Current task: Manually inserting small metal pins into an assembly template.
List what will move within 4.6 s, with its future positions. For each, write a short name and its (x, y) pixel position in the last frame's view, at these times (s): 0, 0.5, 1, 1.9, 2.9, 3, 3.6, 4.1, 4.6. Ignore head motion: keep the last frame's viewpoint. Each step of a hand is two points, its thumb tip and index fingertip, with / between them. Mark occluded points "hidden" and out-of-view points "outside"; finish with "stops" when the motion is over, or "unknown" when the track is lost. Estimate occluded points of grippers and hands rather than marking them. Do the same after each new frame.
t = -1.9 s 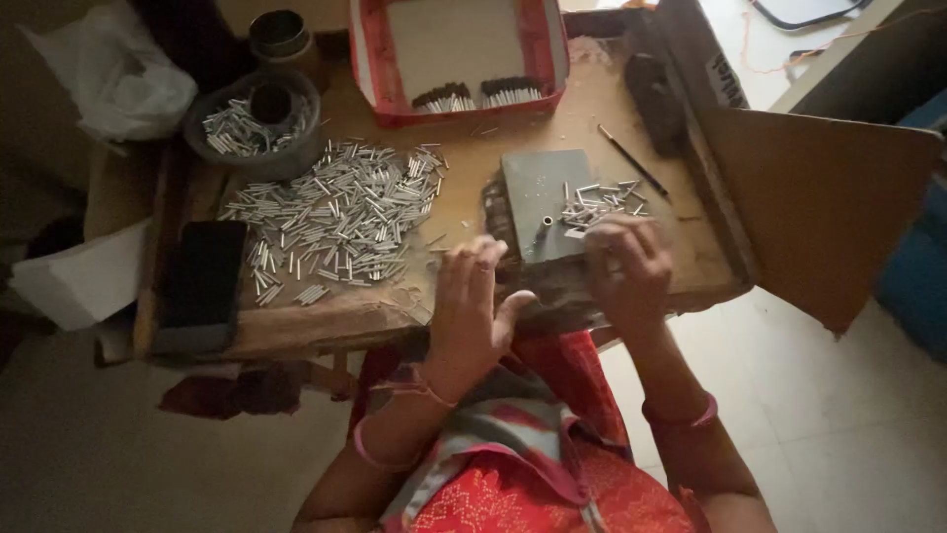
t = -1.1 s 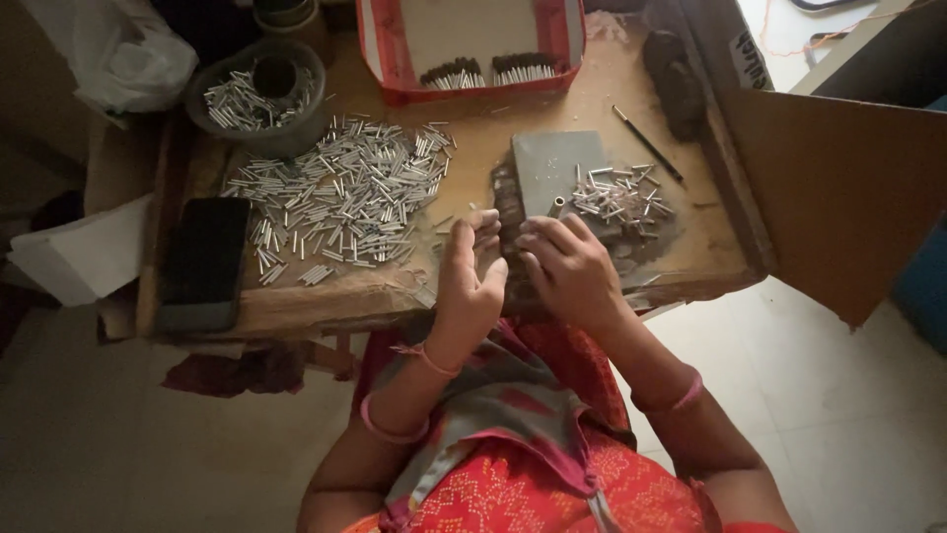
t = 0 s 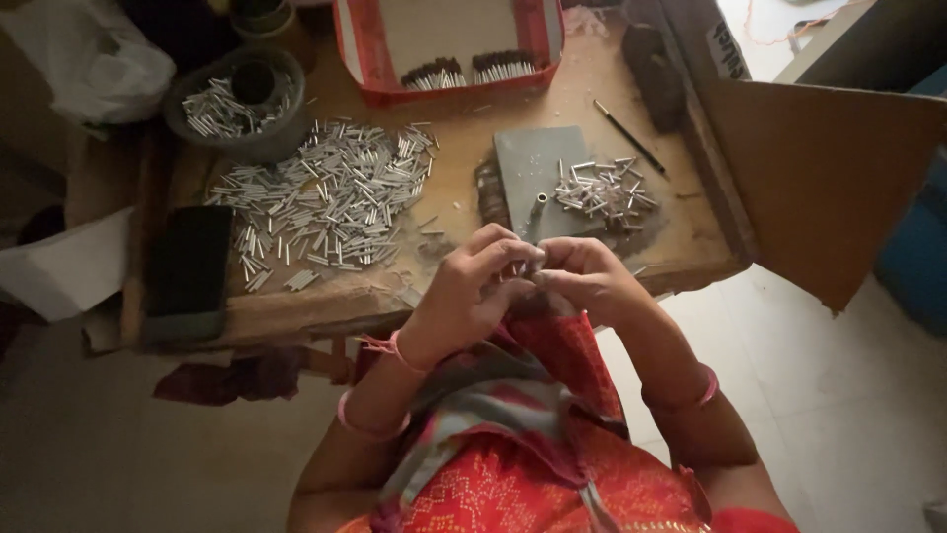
small bunch of metal tubes: hidden hidden hidden (532, 262) (538, 273) (543, 273) (545, 280) (544, 281) (538, 276)
left hand: (527, 285)/(535, 258) (529, 273)/(527, 276) (443, 233)/(432, 223) (518, 265)/(532, 250) (536, 277)/(537, 275) (538, 277)/(530, 274) (540, 284)/(529, 280) (538, 285)/(529, 281) (536, 283)/(522, 278)
right hand: (543, 274)/(532, 268) (538, 286)/(540, 264) (538, 266)/(536, 260) (547, 264)/(541, 262) (562, 280)/(557, 272) (576, 279)/(572, 268) (570, 279)/(564, 273) (568, 280)/(565, 273) (554, 278)/(552, 272)

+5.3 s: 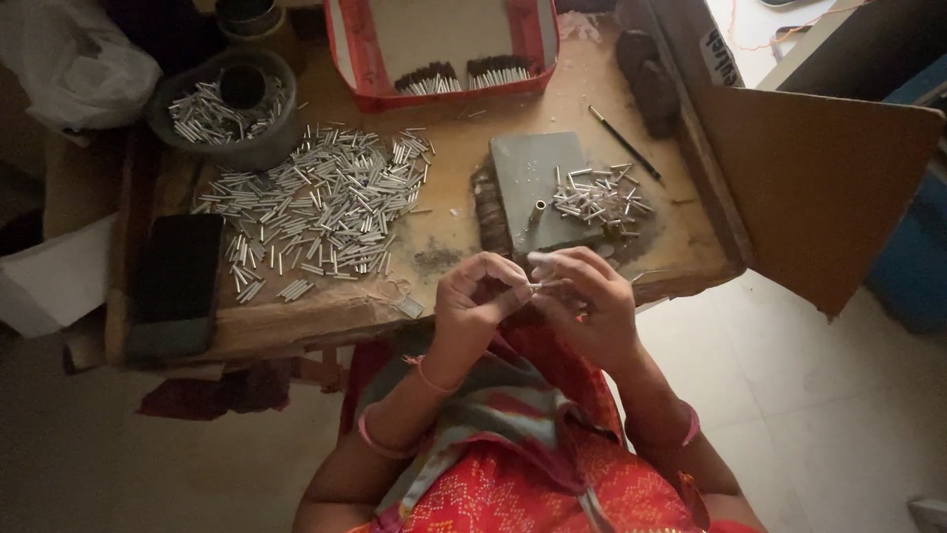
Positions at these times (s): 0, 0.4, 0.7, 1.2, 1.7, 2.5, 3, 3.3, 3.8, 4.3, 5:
small bunch of metal tubes: (533, 286) (536, 288) (535, 289) (524, 276) (533, 287) (538, 293) (546, 298) (545, 298) (550, 306) (545, 306) hidden
left hand: (525, 291)/(519, 287) (530, 289)/(523, 288) (530, 290)/(521, 290) (518, 277)/(509, 273) (527, 285)/(518, 289) (533, 291)/(520, 295) (545, 303)/(527, 305) (540, 303)/(524, 305) (542, 305)/(523, 310) (543, 307)/(524, 306) (501, 281)/(489, 224)
right hand: (535, 293)/(536, 268) (545, 289)/(542, 273) (546, 289)/(543, 278) (549, 285)/(558, 283) (542, 288)/(544, 278) (545, 292)/(553, 290) (552, 294)/(558, 281) (551, 298)/(559, 292) (554, 308)/(566, 296) (550, 309)/(557, 301) (566, 224)/(570, 218)

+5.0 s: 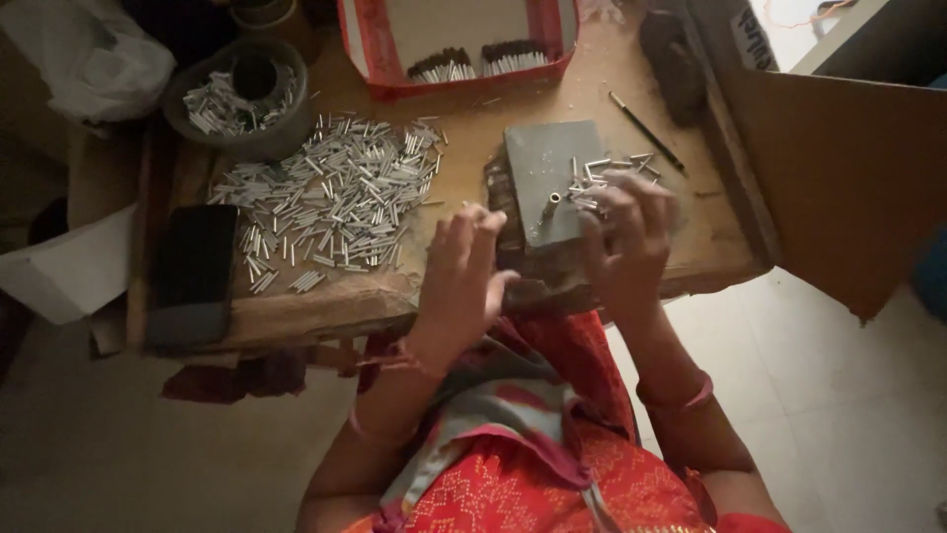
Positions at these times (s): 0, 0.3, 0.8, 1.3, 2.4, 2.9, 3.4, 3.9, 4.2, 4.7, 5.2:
small bunch of metal tubes: hidden hidden hidden hidden hidden hidden (546, 261) (547, 270) (548, 275) (561, 281) (557, 284)
left hand: (515, 275)/(502, 217) (493, 261)/(487, 206) (492, 248)/(495, 225) (503, 252)/(501, 234) (514, 260)/(514, 257) (439, 230)/(440, 208) (545, 262)/(547, 251) (551, 296)/(549, 274) (551, 290)/(555, 286) (556, 288)/(546, 283) (552, 289)/(542, 284)
right hand: (583, 216)/(586, 209) (537, 237)/(534, 233) (511, 242)/(510, 230) (536, 237)/(537, 234) (535, 272)/(539, 262) (533, 268)/(538, 260) (573, 258)/(567, 259) (571, 284)/(562, 269) (571, 296)/(567, 283) (588, 284)/(583, 275) (573, 286)/(574, 282)

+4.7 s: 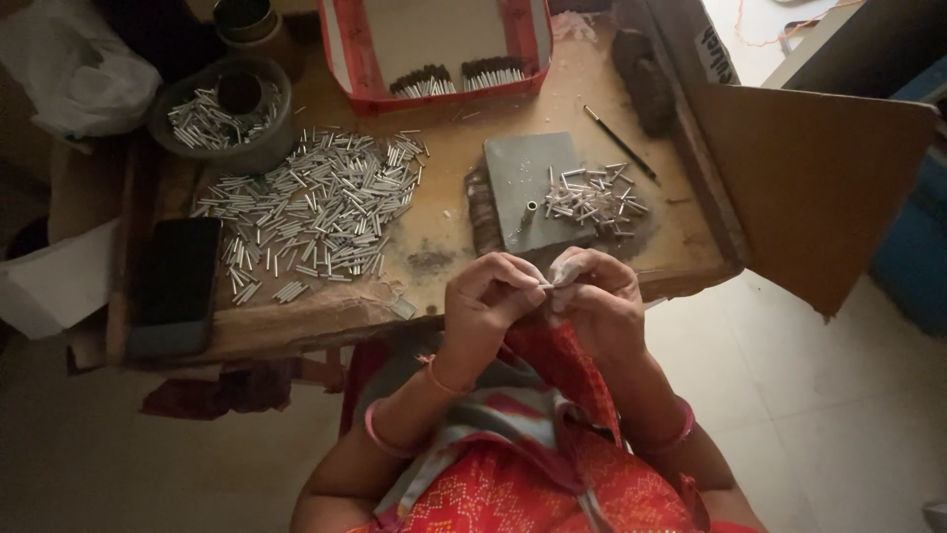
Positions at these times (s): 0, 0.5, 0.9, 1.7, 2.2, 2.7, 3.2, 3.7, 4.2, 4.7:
right hand: (570, 288)/(565, 280) (556, 290)/(556, 286) (567, 291)/(559, 284) (547, 289)/(546, 281) (555, 286)/(551, 272) (556, 292)/(556, 280) (559, 295)/(564, 285) stops

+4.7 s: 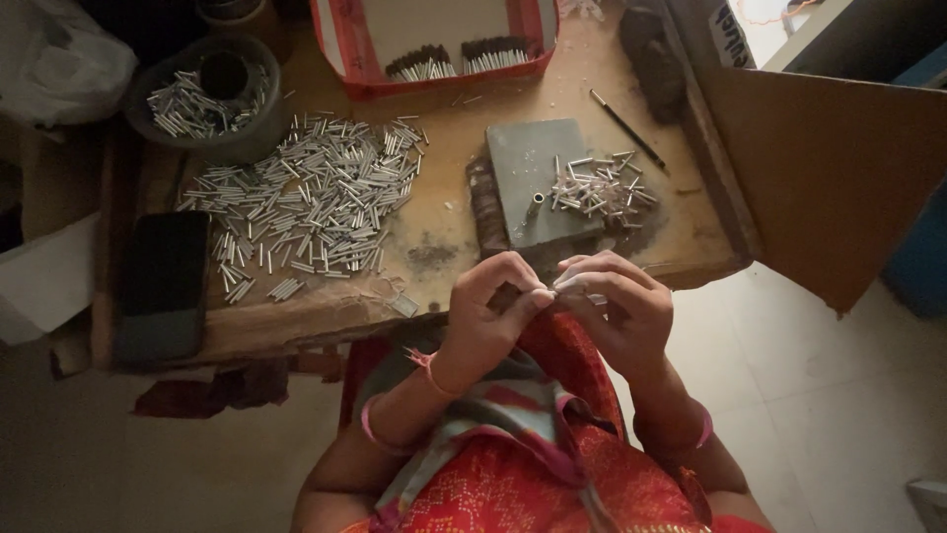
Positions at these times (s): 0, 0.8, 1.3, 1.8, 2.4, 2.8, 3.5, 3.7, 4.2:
left hand: (549, 296)/(534, 297) (522, 284)/(491, 222) (489, 272)/(477, 217) (484, 253)/(484, 226) (510, 281)/(513, 242) (502, 260)/(499, 261) (511, 281)/(508, 279) (516, 292)/(511, 287) (443, 252)/(436, 258)
right hand: (558, 293)/(568, 284) (579, 210)/(584, 202) (502, 247)/(495, 233) (496, 248)/(491, 234) (537, 257)/(531, 255) (519, 310)/(512, 306) (520, 298)/(529, 266) (535, 291)/(541, 283) (506, 250)/(510, 245)

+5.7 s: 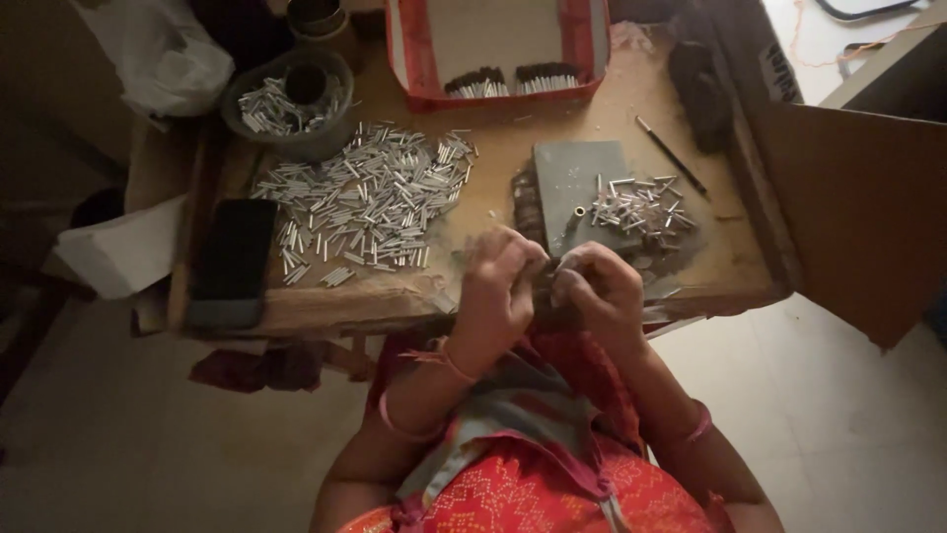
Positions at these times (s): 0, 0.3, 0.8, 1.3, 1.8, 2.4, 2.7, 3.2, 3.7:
small bunch of metal tubes: hidden (561, 277) (566, 288) (571, 297) (573, 298) (572, 292) (573, 298) (571, 291) (577, 297)
left hand: (527, 262)/(532, 257) (553, 280)/(555, 269) (564, 307)/(565, 295) (564, 300)/(555, 298) (568, 303)/(556, 300) (563, 296)/(554, 290) (569, 303)/(562, 296) (564, 297)/(554, 295) (568, 299)/(562, 293)
right hand: (564, 277)/(564, 271) (584, 277)/(577, 281) (579, 311)/(567, 298) (600, 303)/(592, 295) (583, 303)/(583, 298) (602, 303)/(597, 295) (597, 304)/(594, 298) (579, 300)/(577, 293) (593, 297)/(591, 285)

